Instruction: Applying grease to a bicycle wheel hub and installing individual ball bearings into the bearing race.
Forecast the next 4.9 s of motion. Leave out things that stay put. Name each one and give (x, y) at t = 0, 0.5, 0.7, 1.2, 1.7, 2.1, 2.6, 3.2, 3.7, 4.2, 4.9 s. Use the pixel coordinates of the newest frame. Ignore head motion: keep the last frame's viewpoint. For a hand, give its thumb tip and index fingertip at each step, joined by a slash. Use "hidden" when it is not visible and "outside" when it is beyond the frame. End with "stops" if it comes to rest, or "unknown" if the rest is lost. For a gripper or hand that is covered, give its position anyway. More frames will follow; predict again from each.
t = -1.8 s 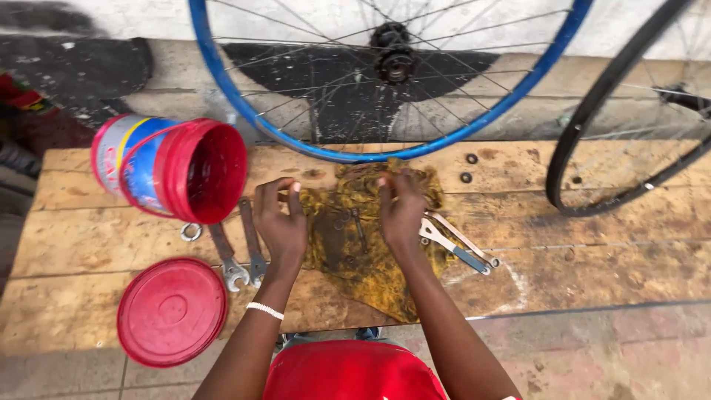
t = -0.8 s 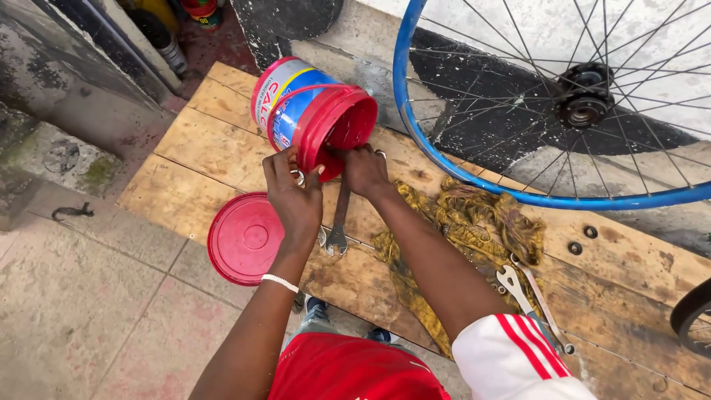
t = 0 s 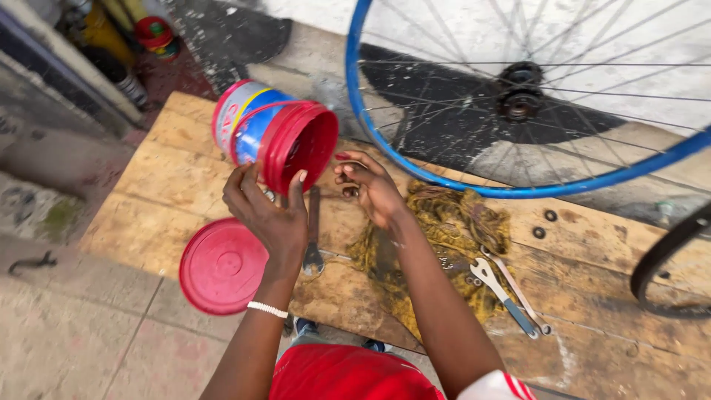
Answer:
blue-rimmed bicycle wheel: (519, 92) (519, 92) (519, 92) (525, 93) (543, 93) (531, 95) (550, 108) (554, 107) (553, 108) (541, 109) (527, 108)
left hand: (305, 170)/(258, 162) (485, 84)/(509, 71) (485, 90)/(525, 74) (479, 92)/(509, 85) (486, 88)/(522, 65) (495, 131)/(494, 95) (491, 113)/(550, 81) (503, 129)/(540, 93) (502, 126)/(540, 93) (488, 140)/(500, 106) (490, 111)/(496, 98)
right hand: (346, 170)/(339, 154) (519, 147)/(533, 127) (522, 146)/(536, 116) (506, 134)/(527, 110) (525, 145)/(545, 133) (517, 151)/(556, 137) (520, 164)/(556, 145) (541, 160)/(558, 124) (528, 157)/(547, 124) (548, 176)/(571, 156) (530, 163)/(552, 144)

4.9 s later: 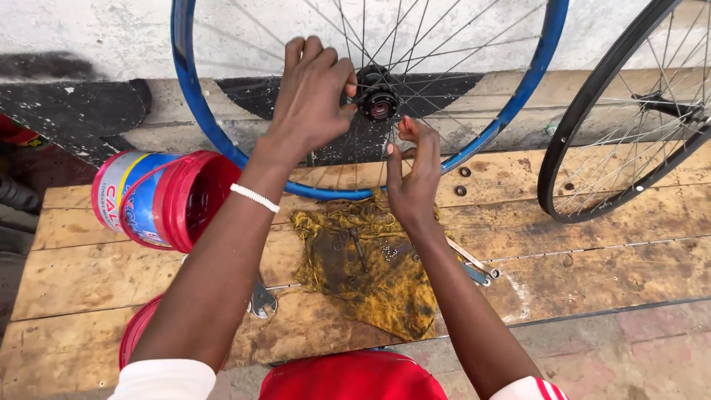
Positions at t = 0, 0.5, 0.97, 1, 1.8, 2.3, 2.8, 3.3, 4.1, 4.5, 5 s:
blue-rimmed bicycle wheel: (377, 94) (382, 94) (378, 97) (378, 96) (359, 97) stops
left hand: (349, 106)/(346, 94) (338, 104)/(337, 105) (359, 116)/(359, 110) (356, 112)/(359, 107) (342, 114)/(354, 135) stops
right hand: (395, 143)/(407, 120) (391, 144)/(418, 108) (396, 144)/(420, 109) (395, 144)/(420, 109) (365, 157)/(374, 108) (371, 169)/(368, 118) (379, 152)/(370, 113) (357, 159)/(363, 123) (368, 162)/(367, 123) (362, 152)/(363, 126) (391, 131)/(370, 115)

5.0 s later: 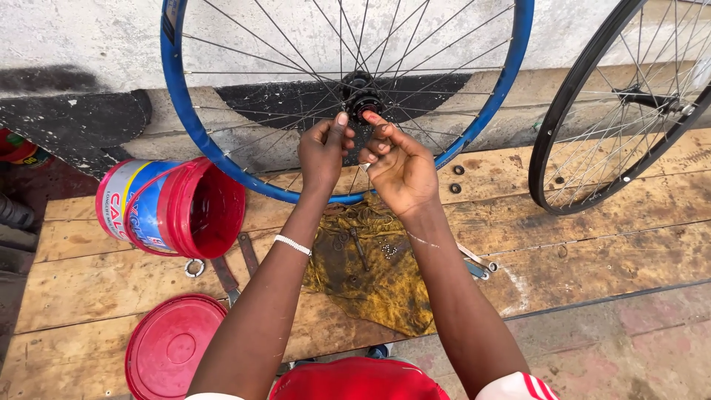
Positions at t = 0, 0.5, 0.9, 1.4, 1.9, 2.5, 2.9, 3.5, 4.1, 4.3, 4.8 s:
blue-rimmed bicycle wheel: (361, 98) (363, 97) (362, 96) (359, 100) (359, 142) (362, 200) (389, 197) (399, 168) (387, 107) (385, 106) (382, 111)
left hand: (342, 114)/(353, 131) (340, 113)/(350, 126) (279, 112)/(288, 135) (335, 77)/(330, 107) (339, 149)/(323, 155) (319, 228)/(317, 200) (340, 213)/(340, 181) (320, 244)/(291, 184) (251, 171)/(184, 152) (298, 162)/(232, 116) (344, 169)/(312, 123)
right hand: (389, 128)/(369, 114) (411, 129)/(400, 112) (490, 134)/(495, 140) (397, 92)/(401, 118) (411, 137)/(413, 160) (509, 242)/(490, 232) (407, 300)/(449, 189) (397, 209)/(470, 125) (373, 137)/(462, 77) (372, 134)/(452, 80) (373, 138)/(437, 88)

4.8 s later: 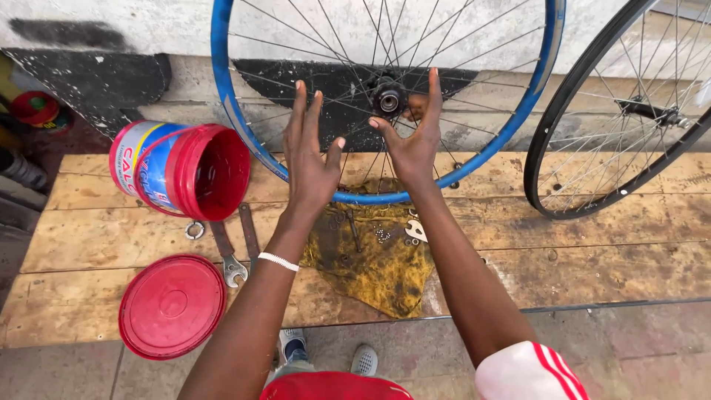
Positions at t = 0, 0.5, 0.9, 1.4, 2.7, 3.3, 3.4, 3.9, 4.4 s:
left hand: (342, 136)/(316, 91) (196, 176)/(178, 166) (188, 184)/(173, 170) (185, 182)/(170, 170) (338, 89)/(335, 73) (357, 94)/(351, 102) (357, 93)/(351, 102) (359, 94)/(354, 97) (395, 129)/(367, 83)
right hand: (373, 114)/(437, 71) (255, 216)/(242, 213) (231, 207)/(225, 195) (226, 206)/(215, 207) (379, 128)/(389, 100) (367, 129)/(390, 100) (367, 127)/(390, 100) (389, 129)/(397, 107) (410, 132)/(432, 106)

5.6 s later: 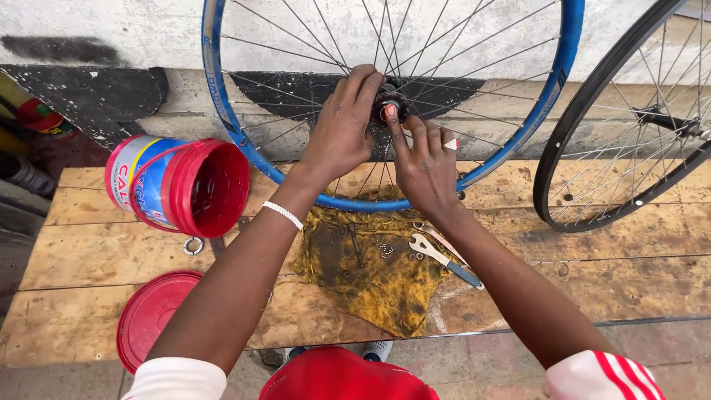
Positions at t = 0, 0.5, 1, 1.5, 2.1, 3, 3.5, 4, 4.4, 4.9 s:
blue-rimmed bicycle wheel: (387, 104) (388, 105) (390, 100) (389, 102) (400, 99) (396, 104) stops
left hand: (364, 130)/(382, 79) (364, 129)/(383, 81) (367, 138)/(342, 102) (396, 140)/(368, 122) (371, 130)/(389, 83) (190, 183)/(190, 172) (175, 195)/(153, 176) (175, 192)/(153, 173) (179, 191)/(159, 173) (256, 161)/(243, 138)
right hand: (407, 142)/(393, 112) (390, 146)/(389, 111) (407, 146)/(416, 110) (416, 146)/(444, 100) (387, 163)/(415, 138) (260, 214)/(249, 206) (247, 200)/(216, 176) (233, 217)/(234, 211) (218, 220)/(205, 219) (299, 208)/(285, 209)

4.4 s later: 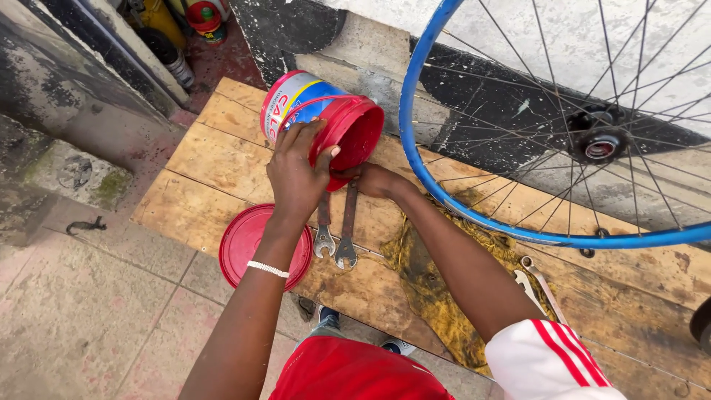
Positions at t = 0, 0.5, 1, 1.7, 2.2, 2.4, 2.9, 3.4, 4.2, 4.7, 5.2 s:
blue-rimmed bicycle wheel: (595, 137) (595, 137) (600, 134) (603, 135) (602, 137) (603, 136) (606, 137) (608, 139) stops
left hand: (336, 148)/(326, 125) (425, 148)/(430, 123) (579, 169)/(600, 122) (576, 171)/(596, 134) (575, 171)/(595, 133) (576, 171)/(597, 131) (577, 172)/(597, 133) (577, 173)/(598, 134) (573, 172)/(593, 132) (550, 175)/(603, 136) (494, 249)/(501, 250)
right hand: (343, 181)/(330, 174) (427, 203)/(412, 198) (639, 191)/(647, 148) (628, 199)/(621, 158) (611, 205)/(622, 165) (614, 207)/(630, 174) (581, 201)/(617, 162) (605, 193)/(646, 155) (571, 241)/(567, 224) (516, 315)/(506, 281) (510, 292)/(514, 282)

